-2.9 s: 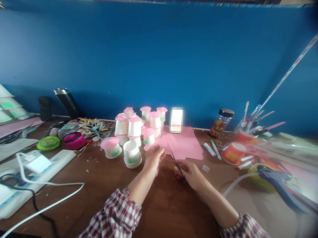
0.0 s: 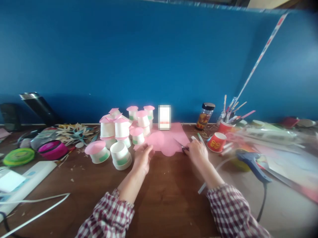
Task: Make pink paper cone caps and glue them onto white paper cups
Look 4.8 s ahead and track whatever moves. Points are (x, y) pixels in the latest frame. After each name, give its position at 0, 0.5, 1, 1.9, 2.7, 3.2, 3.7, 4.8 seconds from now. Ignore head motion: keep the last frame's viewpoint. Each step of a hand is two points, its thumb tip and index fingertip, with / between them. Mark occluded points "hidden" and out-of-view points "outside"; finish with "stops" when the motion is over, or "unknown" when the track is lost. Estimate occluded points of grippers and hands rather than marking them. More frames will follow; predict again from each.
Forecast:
pink paper circle: (157, 141) (163, 156) (164, 165) (162, 166) (163, 168) stops
white glue stick: (194, 139) (194, 139) (192, 138) (189, 136) (168, 155) (167, 155) (162, 159) (167, 161)
left hand: (154, 145)/(151, 145) (158, 158)/(155, 147) (159, 161)/(159, 159) (155, 164)/(159, 158) (157, 166)/(159, 164) (158, 158)/(158, 159) (162, 161)/(163, 153) (159, 168)/(162, 167)
right hand: (185, 149)/(187, 150) (186, 151)/(184, 150) (196, 140)/(192, 139) (191, 139)/(190, 136) (173, 161)/(171, 156) (173, 158)/(168, 155) (167, 166)/(163, 159) (168, 165)/(169, 164)

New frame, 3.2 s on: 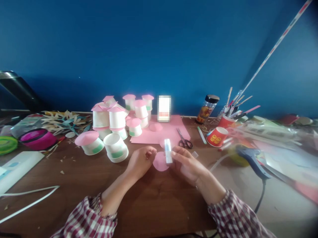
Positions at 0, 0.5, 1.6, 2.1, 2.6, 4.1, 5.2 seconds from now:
white glue stick: (168, 151) (163, 155) (168, 156) (170, 158) (166, 160) (169, 157) (166, 160)
left hand: (156, 152)/(156, 153) (161, 156)/(163, 147) (157, 161)/(160, 161) stops
right hand: (173, 153)/(168, 149) (167, 161)/(162, 153) (167, 160)/(168, 158) (167, 162)/(169, 161) (164, 164)/(165, 161) (166, 161)/(167, 161) (164, 164)/(166, 163)

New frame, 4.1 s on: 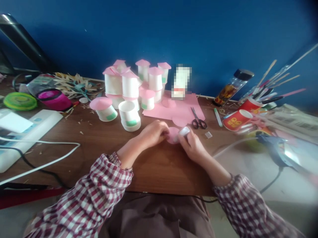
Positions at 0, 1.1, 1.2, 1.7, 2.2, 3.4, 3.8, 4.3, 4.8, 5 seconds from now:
pink paper circle: (173, 136) (173, 135) (173, 135) (174, 135) (174, 135) (178, 124) (180, 130) (179, 124) (186, 118) (184, 119)
white glue stick: (183, 132) (180, 135) (180, 135) (191, 129) (195, 127) hidden (221, 126) stops
left hand: (170, 136)/(170, 136) (170, 136)/(171, 136) (170, 136)/(171, 136) (169, 136)/(170, 136) (169, 136)/(170, 135) (175, 130)/(173, 116) (177, 135)/(176, 117) (176, 128)/(174, 129) (181, 122)/(179, 123) (181, 123)/(179, 123)
right hand: (179, 135)/(180, 136) (177, 138)/(178, 137) (177, 138)/(178, 139) (186, 131)/(186, 130) (193, 125)/(193, 126) (213, 121)/(213, 118) (186, 130)/(188, 135) (186, 128)/(184, 131) (190, 125)/(190, 128) (189, 125)/(188, 127)

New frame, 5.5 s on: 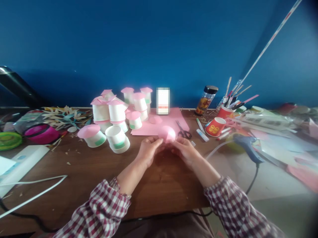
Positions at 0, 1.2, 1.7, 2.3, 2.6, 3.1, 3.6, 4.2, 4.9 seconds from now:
pink paper circle: (167, 134) (167, 134) (167, 134) (169, 137) (169, 137) (167, 141) (167, 143) (166, 146) (164, 144)
left hand: (165, 138)/(164, 139) (166, 139)/(166, 138) (167, 140)/(164, 137) (170, 144)/(166, 137) (171, 144)/(168, 137) (167, 140)/(165, 136) (165, 140)/(167, 135) (166, 141)/(165, 135) (162, 138)/(160, 133)

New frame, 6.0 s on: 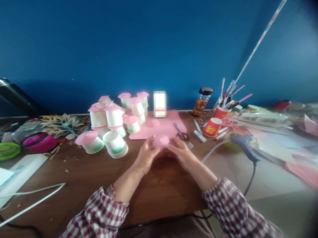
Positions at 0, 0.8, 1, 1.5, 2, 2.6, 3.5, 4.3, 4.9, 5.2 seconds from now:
dark-handled scissors: (180, 134) (180, 134) (180, 134) (180, 134) (180, 134) (180, 133) (181, 133) (175, 132) (168, 143) (166, 148)
pink paper circle: (161, 141) (159, 143) (159, 142) (157, 125) (150, 123) (150, 123) (150, 123) hidden hidden hidden
pink paper circle: (165, 136) (165, 136) (165, 136) (165, 136) (165, 136) (163, 139) (154, 137) (150, 129) (149, 127) (147, 126)
left hand: (165, 146)/(155, 135) (163, 145)/(155, 134) (164, 146)/(155, 134) (163, 145)/(158, 138) (166, 150)/(166, 147) (155, 141)/(151, 134) (152, 139)/(151, 139) (149, 133)/(148, 133) (144, 129)/(142, 130) (144, 129)/(142, 129)
right hand: (166, 144)/(166, 140) (166, 146)/(166, 141) (165, 146)/(167, 141) (160, 126)/(163, 122) (163, 127)/(164, 123) (160, 137)/(165, 130) (181, 136)/(184, 135) (174, 136)/(172, 131) (165, 147)/(164, 144) (163, 151)/(161, 151)

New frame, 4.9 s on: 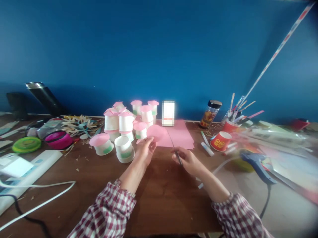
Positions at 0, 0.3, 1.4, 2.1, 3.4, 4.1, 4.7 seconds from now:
dark-handled scissors: (176, 153) (173, 157) (173, 157) (173, 156) (173, 156) (187, 146) (185, 139)
pink paper circle: (158, 135) (156, 134) (160, 135) (161, 135) (161, 135) (161, 136) (167, 142)
left hand: (154, 137)/(151, 137) (153, 137)/(151, 136) (159, 140)/(158, 141) (159, 141)/(158, 142) (159, 140)/(157, 141) (158, 140)/(156, 141) (164, 144)/(159, 139)
right hand: (173, 156)/(172, 154) (170, 160)/(168, 160) (169, 160)/(168, 159) (169, 159)/(168, 160) (169, 159)/(168, 159) (187, 150)/(190, 150) (188, 143)/(186, 144)

